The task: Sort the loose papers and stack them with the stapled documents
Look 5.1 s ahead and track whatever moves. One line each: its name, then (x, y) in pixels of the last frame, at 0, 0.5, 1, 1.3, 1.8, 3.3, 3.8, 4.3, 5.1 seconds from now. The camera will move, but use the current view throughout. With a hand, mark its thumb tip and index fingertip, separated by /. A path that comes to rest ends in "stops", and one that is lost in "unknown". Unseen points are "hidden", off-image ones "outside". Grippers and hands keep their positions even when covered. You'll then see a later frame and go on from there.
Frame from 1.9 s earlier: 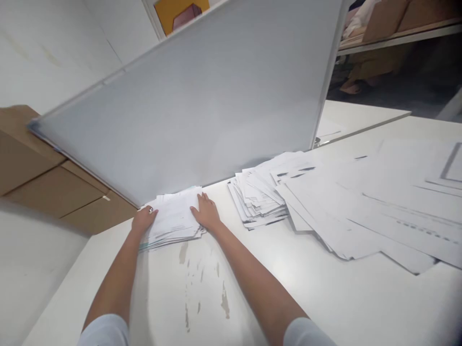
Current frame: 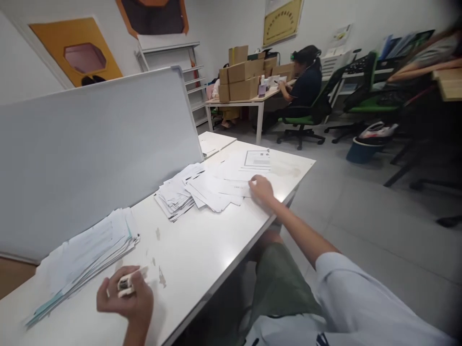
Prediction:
cream stapler: hidden (184, 244) (186, 247) (189, 250) (188, 249) hidden hidden hidden (174, 250)
bordered certificate document: (257, 159) (259, 168) (269, 165) (277, 172) (235, 183) (218, 227) (222, 230) (222, 236) (215, 259)
right hand: (249, 183)/(248, 183) (256, 176)/(261, 173) (257, 177)/(257, 170) (261, 175)/(261, 173) (256, 202)/(247, 194) (226, 268)/(206, 251) (240, 214)/(235, 213) (236, 238)/(226, 231) (224, 275)/(215, 267)

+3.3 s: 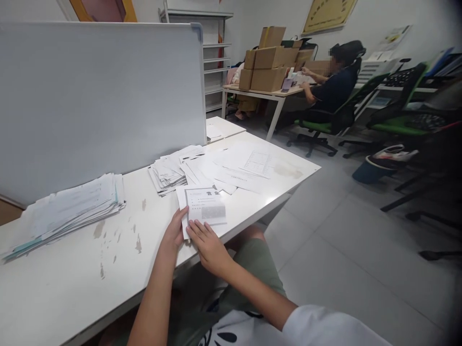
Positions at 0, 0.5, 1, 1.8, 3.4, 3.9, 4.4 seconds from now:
cream stapler: hidden hidden hidden (153, 220) (156, 221) (166, 223) (176, 226)
bordered certificate document: (202, 209) (208, 213) (209, 218) (196, 235) (201, 219) (125, 199) (82, 188)
left hand: (191, 207)/(192, 203) (191, 208)/(189, 205) (187, 206)/(186, 204) (130, 217)/(142, 213) (136, 217)/(147, 217) unknown
right hand: (201, 246)/(185, 228) (226, 199)/(222, 198) (216, 220)/(209, 212) (195, 251)/(189, 243) (199, 235)/(192, 229) unknown

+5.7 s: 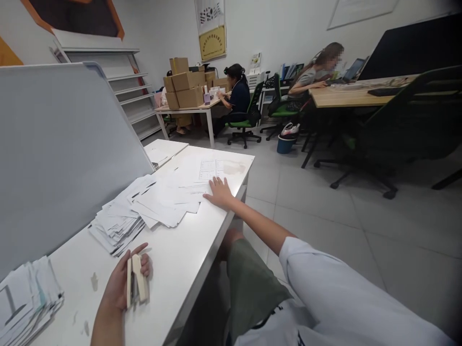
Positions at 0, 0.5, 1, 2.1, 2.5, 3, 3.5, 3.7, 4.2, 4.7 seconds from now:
document with dense shaded table: (212, 170) (220, 176) (228, 177) (204, 200) (201, 223) (204, 224) (178, 186) (97, 240) (130, 275) (141, 285)
left hand: (137, 252)/(147, 245) (138, 252)/(146, 245) (137, 253)/(146, 246) (136, 255)/(146, 249) (136, 256)/(148, 250) (136, 256)/(147, 250) (131, 256)/(134, 248) unknown
right hand: (200, 195)/(206, 182) (210, 190)/(216, 178) (215, 189)/(218, 182) (226, 197)/(217, 199) (224, 223)/(225, 218) (232, 215)/(232, 221) (214, 192)/(209, 192) (168, 240)/(157, 246) (182, 248)/(168, 248) (154, 263)/(153, 256)

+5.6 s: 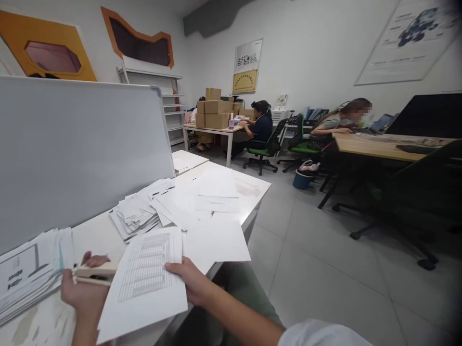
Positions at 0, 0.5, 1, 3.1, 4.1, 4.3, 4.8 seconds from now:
cream stapler: (95, 274) (92, 284) (81, 293) (108, 286) (94, 271) (96, 268) (95, 274)
document with dense shaded table: (147, 279) (132, 305) (117, 313) outside (6, 270) stops
white document with grid form: (220, 240) (220, 240) (220, 240) (220, 240) (220, 240) (220, 240) (230, 196)
left hand: (62, 271)/(87, 246) (50, 295)/(68, 277) (35, 301)/(60, 283) (67, 288)/(90, 277) (69, 265)/(82, 260) (64, 269)/(82, 259) (67, 270)/(81, 261)
right hand: (162, 268)/(156, 261) (158, 284)/(156, 277) (146, 288)/(146, 278) outside unknown

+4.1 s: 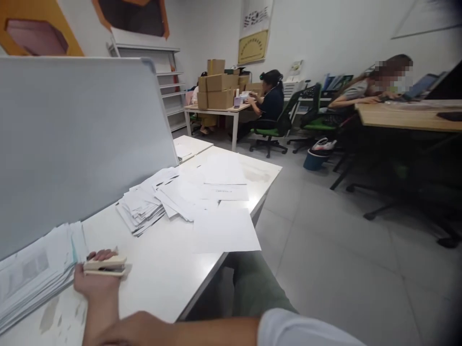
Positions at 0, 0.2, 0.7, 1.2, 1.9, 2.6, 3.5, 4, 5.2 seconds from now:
cream stapler: (105, 266) (107, 264) (107, 270) (109, 268) (110, 269) (114, 273) (129, 277) hidden (140, 281)
white document with grid form: (225, 230) (225, 230) (238, 187) (220, 182) (217, 185) (217, 184) (198, 206) (211, 214) (169, 243)
left hand: (81, 263)/(92, 258) (76, 267)/(92, 257) (79, 268)/(91, 259) (80, 266)/(95, 254) (82, 264)/(98, 251) (84, 266)/(100, 256) (109, 253)/(124, 247) (131, 248)/(137, 242) (139, 244)/(143, 240)

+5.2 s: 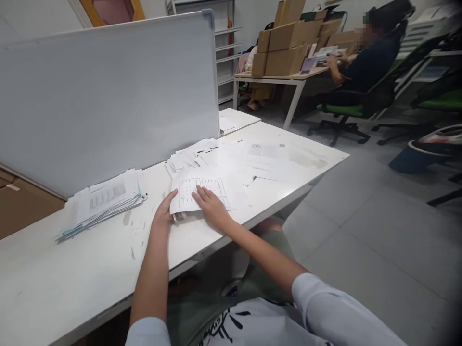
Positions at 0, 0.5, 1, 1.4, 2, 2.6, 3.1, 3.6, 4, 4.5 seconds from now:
cream stapler: (178, 215) (147, 206) (161, 200) (168, 200) (168, 201) (120, 238) (113, 242) (112, 240) (117, 239) (116, 237)
white document with grid form: (202, 194) (201, 196) (204, 196) (202, 196) (200, 199) (158, 172) (115, 199) (111, 203) stops
left hand: (179, 190)/(182, 189) (121, 207)/(133, 201) (132, 201)/(148, 195) (147, 201)/(161, 195) (157, 195)/(168, 193) (92, 226)/(107, 218) (87, 235)/(97, 233) (87, 237)/(96, 233) (91, 236)/(98, 230) (92, 234)/(100, 228)
right hand: (208, 205)/(194, 193) (198, 205)/(191, 191) (191, 207)/(188, 193) (186, 209)/(182, 198) (185, 213)/(178, 204) (168, 194)/(152, 174) (93, 217)/(96, 214) (99, 221)/(99, 222) (93, 219)/(92, 218) (106, 207)/(99, 203)

